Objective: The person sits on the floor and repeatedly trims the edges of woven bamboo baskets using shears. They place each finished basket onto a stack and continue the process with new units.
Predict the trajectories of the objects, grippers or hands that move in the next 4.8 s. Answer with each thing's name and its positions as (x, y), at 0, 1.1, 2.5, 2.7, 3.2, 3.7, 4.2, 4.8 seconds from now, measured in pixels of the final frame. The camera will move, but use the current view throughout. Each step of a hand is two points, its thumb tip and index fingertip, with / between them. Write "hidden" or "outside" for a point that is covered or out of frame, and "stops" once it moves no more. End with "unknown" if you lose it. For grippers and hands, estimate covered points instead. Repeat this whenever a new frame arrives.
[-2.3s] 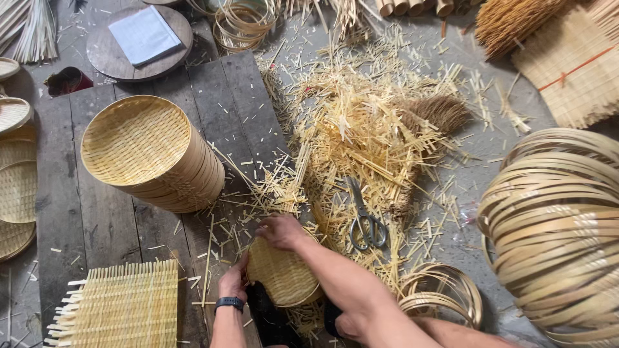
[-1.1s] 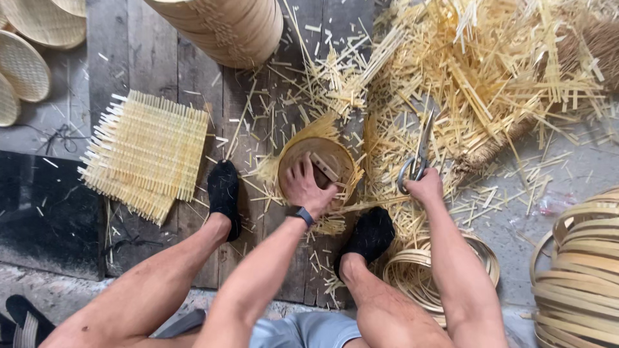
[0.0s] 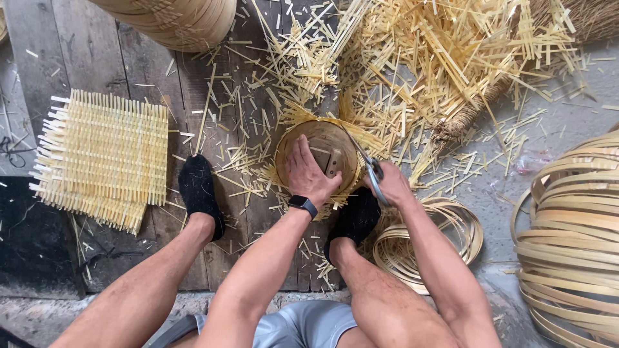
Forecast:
large metal shears: (368, 166) (368, 156) (378, 143) (370, 140) (367, 141) (370, 142) (365, 141) (365, 146)
left hand: (340, 172)/(301, 133) (327, 180)/(306, 131) (319, 187)/(327, 137) (318, 190)/(335, 143) (334, 177)/(323, 137) (314, 187)/(337, 151) (321, 187)/(316, 135) (320, 195)/(326, 138)
right hand: (367, 179)/(377, 179) (381, 165)/(391, 166) (393, 151)/(400, 148) (381, 155)/(393, 147) (385, 145)/(390, 147) (387, 146)/(394, 148) (367, 158)/(386, 144) (369, 152)/(390, 153)

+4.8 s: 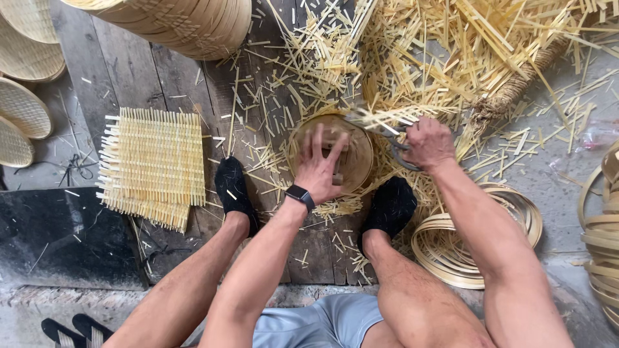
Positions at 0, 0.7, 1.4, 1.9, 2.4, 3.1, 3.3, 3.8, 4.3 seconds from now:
large metal shears: (389, 135) (381, 136) (392, 139) (417, 113) (442, 116) stops
round woven bamboo basket: (332, 155) (335, 158) (334, 162) (336, 163) (336, 168) (339, 169) (338, 168) (331, 169) (339, 155)
round wooden mold with block handle: (332, 155) (335, 158) (334, 162) (337, 163) (338, 168) (340, 169) (338, 169) (331, 169) (338, 155)
left hand: (344, 190)/(346, 131) (327, 182)/(353, 150) (353, 188)/(345, 144) (351, 190)/(354, 150) (337, 96)/(334, 86) (346, 128)/(341, 124) (318, 116)/(319, 116) (296, 159)/(289, 155) (318, 185)/(322, 184)
right hand: (396, 140)/(420, 140) (393, 143)/(416, 132) (409, 140)/(422, 139) (419, 130)/(437, 129) (370, 160)/(374, 151) (372, 157)/(375, 155) (371, 163)/(377, 159) (368, 169)/(370, 168) (372, 173)/(372, 177)

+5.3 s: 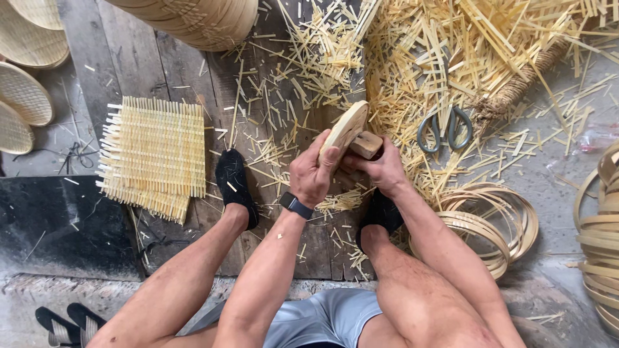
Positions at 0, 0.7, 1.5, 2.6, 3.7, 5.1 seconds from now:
round woven bamboo basket: (342, 132) (266, 125) (293, 141) (321, 92) outside outside
round wooden mold with block handle: (354, 137) (366, 148) (349, 150) (317, 157) (317, 157) hidden
square woven bamboo mat: (154, 148) (154, 148) (154, 148) (154, 148) (154, 148) (336, 139)
left hand: (334, 150)/(325, 130) (214, 120)/(232, 122) (240, 117)/(257, 122) (292, 135)/(303, 126) (145, 3)/outside (321, 205)/(331, 181)
right hand: (347, 160)/(364, 138) (378, 163)/(376, 140) (353, 163)/(354, 152) (376, 168)/(378, 165) (378, 164)/(379, 161) (372, 150)/(375, 138)

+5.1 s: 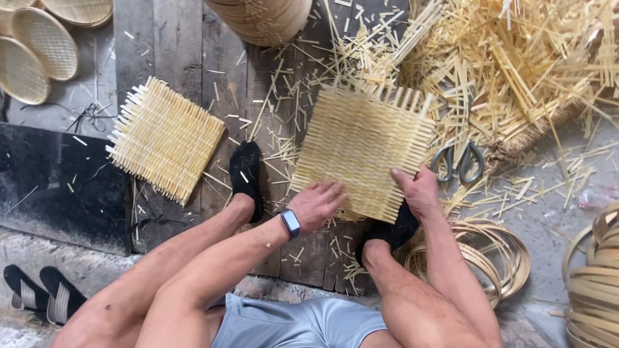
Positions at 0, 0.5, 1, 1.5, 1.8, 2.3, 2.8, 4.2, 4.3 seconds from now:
thin bamboo hoop: hidden hidden hidden hidden hidden (544, 235) (437, 244) (383, 193) (377, 171)
bundle of small bamboo hoops: (467, 261) (467, 261) (467, 261) (520, 229) (530, 227) (541, 232) stops
left hand: (334, 212)/(348, 191) (310, 148)/(304, 142) (293, 132)/(275, 118) (283, 127)/(270, 116) (281, 128)/(271, 118) (339, 137)/(336, 123) (405, 177)/(398, 197) (330, 125)/(323, 152) (314, 114)/(317, 141)
right hand: (392, 169)/(395, 159) (392, 165)/(400, 158) (466, 249)/(515, 215) (570, 260)/(594, 268) (578, 249)/(600, 258) outside (510, 188)/(493, 219) (485, 169)/(465, 198) (467, 174)/(447, 177)

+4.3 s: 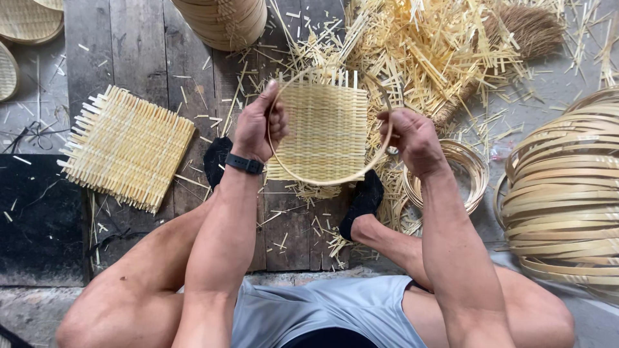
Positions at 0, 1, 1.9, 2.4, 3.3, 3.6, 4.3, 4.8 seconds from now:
square woven bamboo mat: (317, 130) (317, 130) (317, 130) (316, 126) (326, 119) (323, 120) (326, 129) (313, 139)
thin bamboo hoop: (329, 126) (316, 137) (314, 138) (316, 138) (324, 132) (322, 131) (321, 137) (310, 147)
left hand: (270, 82)/(275, 108) (276, 136)/(271, 134) (275, 137)/(270, 135) (285, 130)/(278, 114) (321, 95)/(320, 94) (322, 92)/(320, 93) (313, 91)/(297, 80) (281, 117)/(282, 124)
right hand: (394, 114)/(381, 122) (355, 135)/(359, 129) (353, 138)/(356, 133) (316, 176)/(320, 122) (306, 173)/(302, 128) (331, 99)/(331, 89) (313, 88)/(315, 98) (299, 101)/(309, 103)

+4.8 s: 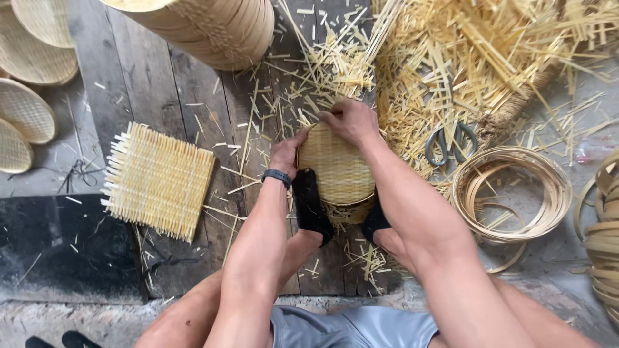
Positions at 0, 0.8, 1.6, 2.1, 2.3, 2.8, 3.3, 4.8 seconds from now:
large metal shears: (450, 132) (450, 132) (438, 161) (427, 171) (396, 164) (386, 179) (395, 164) (403, 156)
round wooden mold with block handle: hidden (342, 154) (338, 153) (335, 159) (333, 162) (332, 173) (342, 169) (341, 174)
square woven bamboo mat: (337, 162) (343, 160) (339, 157) (336, 164) (333, 165) (331, 175) (342, 171) (342, 175)
left hand: (303, 129)/(306, 134) (330, 198)/(339, 185) (354, 176)/(318, 134) (353, 181)/(317, 138) (351, 189)/(323, 140) (352, 191)/(316, 151) (345, 191)/(331, 146) (346, 197)/(333, 148)
right hand: (320, 115)/(333, 114) (407, 191)/(408, 185) (421, 188)/(425, 183) (390, 171)/(390, 178) (376, 180)/(381, 188) (368, 194)/(373, 203) (398, 180)/(415, 172) (406, 161)/(422, 158)

